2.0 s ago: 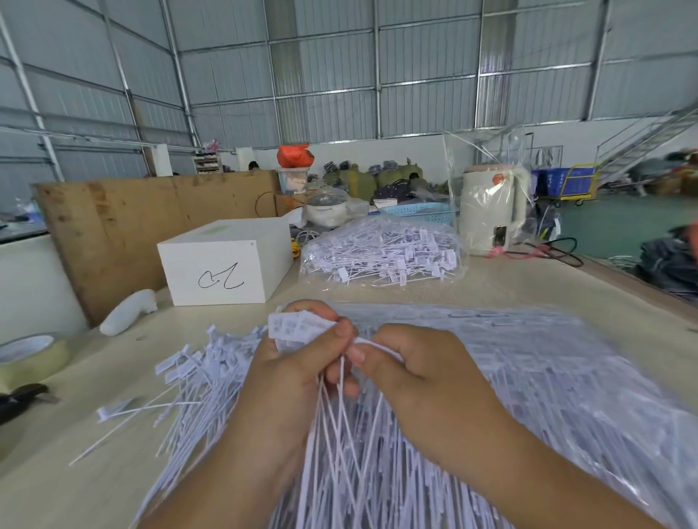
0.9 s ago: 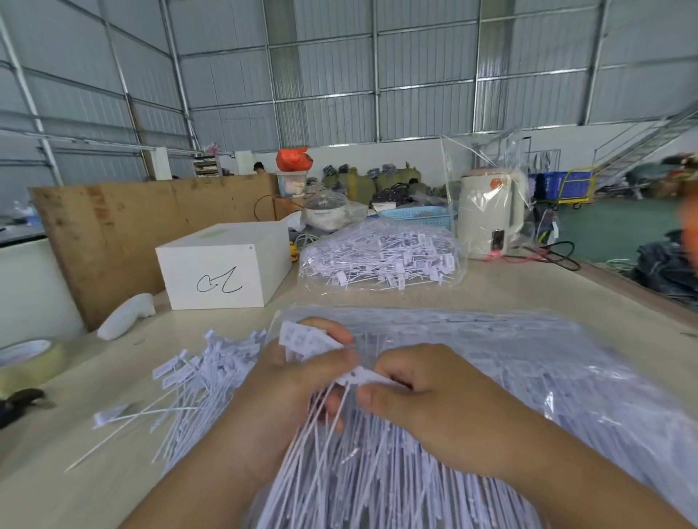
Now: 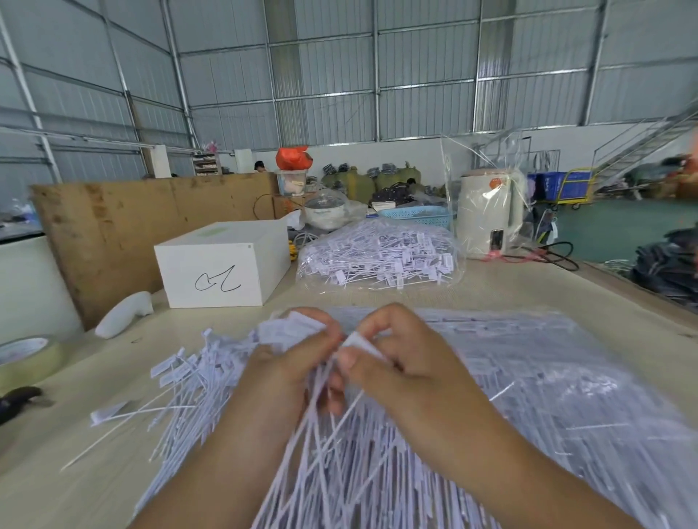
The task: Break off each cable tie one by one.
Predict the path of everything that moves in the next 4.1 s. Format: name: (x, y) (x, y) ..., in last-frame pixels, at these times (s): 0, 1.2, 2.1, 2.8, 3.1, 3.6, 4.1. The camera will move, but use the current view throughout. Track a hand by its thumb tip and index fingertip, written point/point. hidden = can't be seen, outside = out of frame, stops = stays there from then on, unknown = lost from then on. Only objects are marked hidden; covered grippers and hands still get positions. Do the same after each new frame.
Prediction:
bunch of white cable ties: (317, 387) (305, 385) (320, 397) (320, 392) (342, 370) (282, 346) (223, 388)
left hand: (344, 334)/(344, 334) (315, 315)/(311, 310) (374, 380)/(355, 340) (321, 315)/(306, 311) (361, 341)/(323, 299) (295, 320)/(312, 330) (200, 376)/(218, 387)
right hand: (336, 351)/(358, 357) (379, 296)/(391, 355) (332, 361)/(335, 329) (278, 481)/(246, 385) (308, 415)/(320, 413) (307, 441)/(301, 401) (330, 419)/(338, 406)

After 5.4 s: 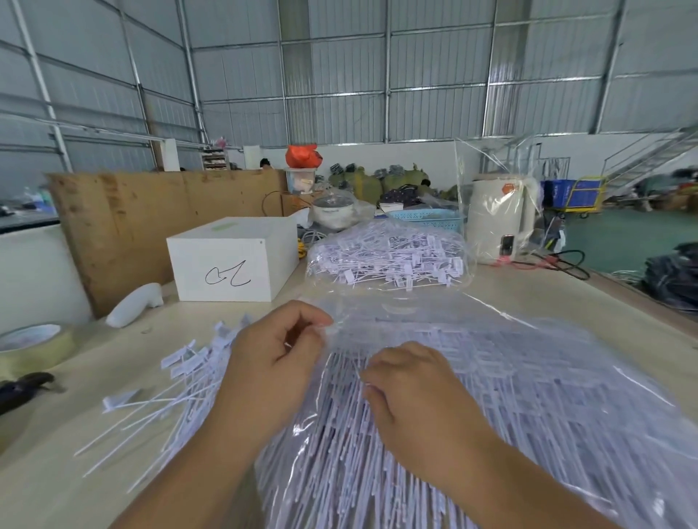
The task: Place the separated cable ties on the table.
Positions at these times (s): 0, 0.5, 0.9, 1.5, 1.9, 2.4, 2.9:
left hand: (316, 327)/(335, 329) (290, 330)/(298, 330) (329, 351)/(350, 345) (336, 357)/(343, 353) (336, 358)/(339, 326) (334, 353)/(323, 307) (353, 364)/(345, 289)
right hand: (367, 382)/(360, 388) (366, 360)/(381, 334) (387, 392)/(395, 403) (360, 375)/(375, 334) (352, 389)/(372, 376) (373, 385)/(394, 408) (388, 366)/(385, 330)

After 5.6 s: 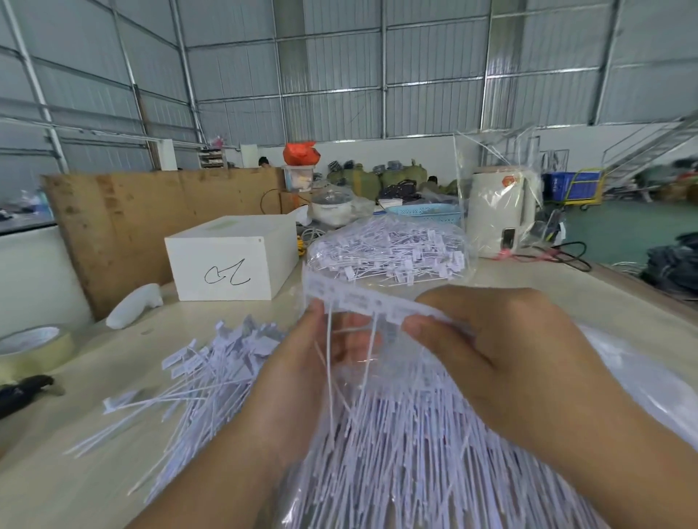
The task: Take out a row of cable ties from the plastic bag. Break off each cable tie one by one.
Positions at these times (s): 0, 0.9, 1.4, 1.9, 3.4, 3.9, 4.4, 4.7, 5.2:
row of white cable ties: (376, 338) (346, 367) (354, 376) (364, 367) (368, 390) (361, 367) (373, 390) (363, 386) (359, 370)
left hand: (320, 289)/(372, 315) (323, 310)/(315, 329) (374, 355)/(350, 356) (373, 331)/(366, 350) (384, 352)/(390, 347) (350, 316)/(362, 312) (383, 338)/(396, 332) (373, 338)/(376, 330) (353, 320)/(351, 307)
right hand: (421, 313)/(459, 357) (402, 345)/(410, 356) (363, 379)/(354, 342) (382, 337)/(407, 377) (378, 372)/(380, 385) (409, 302)/(429, 350) (369, 364)/(396, 344) (374, 369)/(406, 396) (398, 307)/(407, 350)

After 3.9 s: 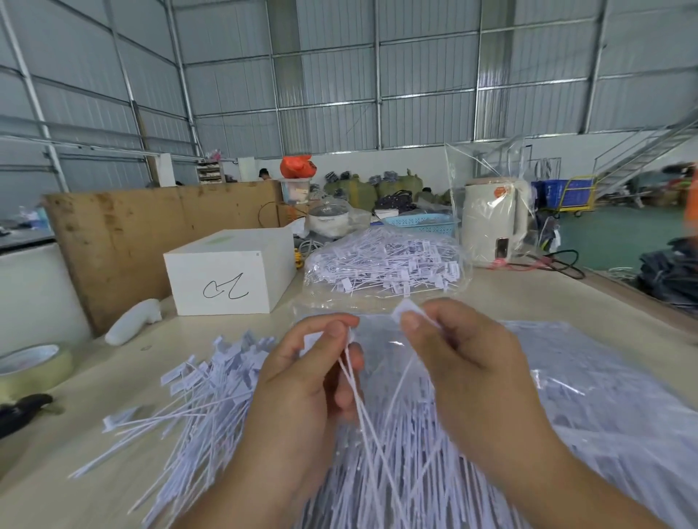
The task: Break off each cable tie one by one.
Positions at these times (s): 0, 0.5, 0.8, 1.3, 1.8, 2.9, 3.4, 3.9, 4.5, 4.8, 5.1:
row of white cable ties: (357, 382) (369, 404) (359, 400) (355, 384) (378, 408) (337, 382) (366, 408) (369, 401) (370, 413) (364, 404) (355, 390)
left hand: (346, 332)/(358, 327) (377, 353)/(390, 346) (368, 353)/(371, 345) (349, 336)/(347, 323) (380, 358)/(396, 357) (331, 330)/(330, 310) (372, 348)/(379, 341) (383, 358)/(377, 338) (392, 371)/(383, 353) (392, 356)/(370, 341) (366, 343)/(353, 329)
right hand: (402, 317)/(423, 363) (365, 378)/(391, 358) (370, 383)/(402, 409) (391, 323)/(401, 364) (359, 393)/(364, 368) (417, 299)/(449, 352) (368, 392)/(366, 298) (402, 392)/(373, 290) (375, 400)/(360, 298) (370, 362)/(403, 403) (385, 340)/(390, 342)

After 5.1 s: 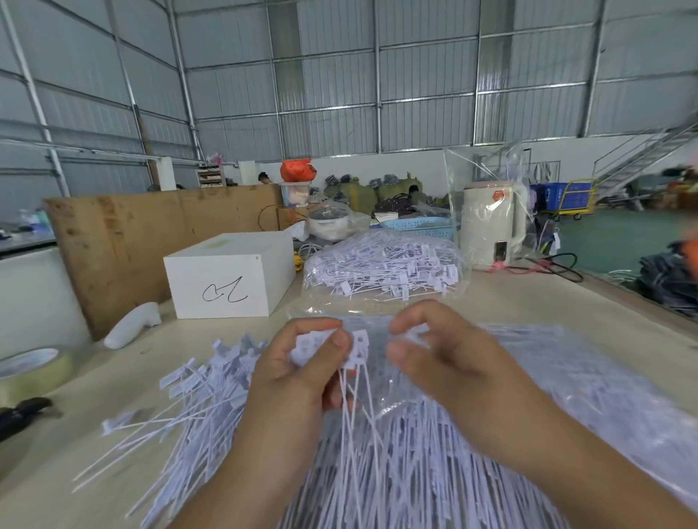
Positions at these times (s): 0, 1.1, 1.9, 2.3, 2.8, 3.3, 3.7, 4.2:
row of white cable ties: (351, 393) (360, 391) (371, 424) (362, 405) (362, 402) (355, 420) (348, 406) (355, 391)
left hand: (362, 346)/(349, 332) (349, 346)/(343, 332) (392, 376)/(389, 360) (376, 363)/(353, 343) (365, 353)/(354, 338) (380, 378)/(373, 356) (348, 359)/(336, 335) (343, 336)/(325, 321)
right hand: (380, 343)/(386, 345) (440, 284)/(460, 341) (338, 440)/(362, 300) (375, 369)/(411, 396) (366, 366)/(355, 335) (352, 395)/(364, 296) (373, 383)/(404, 390) (379, 345)/(387, 367)

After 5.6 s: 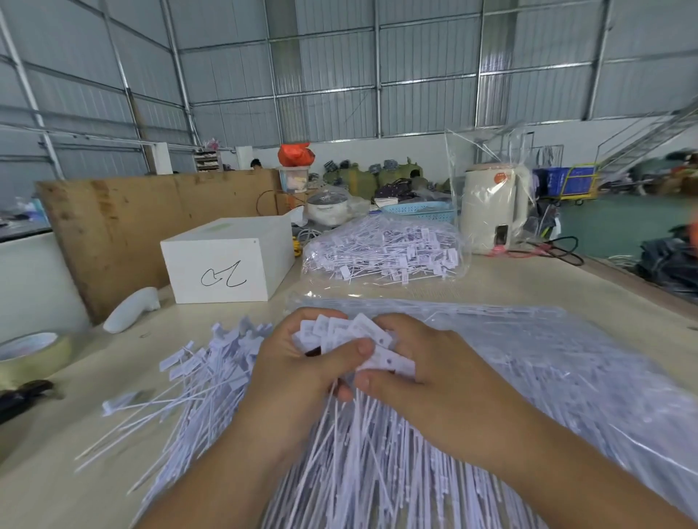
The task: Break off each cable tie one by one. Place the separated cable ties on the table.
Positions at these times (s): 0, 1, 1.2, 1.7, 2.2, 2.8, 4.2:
row of white cable ties: (351, 398) (329, 373) (344, 366) (359, 387) (376, 385) (419, 350) hidden
left hand: (372, 350)/(353, 325) (337, 320)/(317, 291) (348, 320)/(328, 295) (383, 362)/(375, 327) (376, 341)/(398, 320) (433, 416)/(444, 371) (373, 383)/(375, 338)
right hand: (359, 367)/(358, 350) (397, 290)/(407, 348) (381, 305)/(381, 339) (352, 343)/(350, 314) (376, 327)/(363, 321) (439, 290)/(430, 286) (393, 328)/(380, 288)

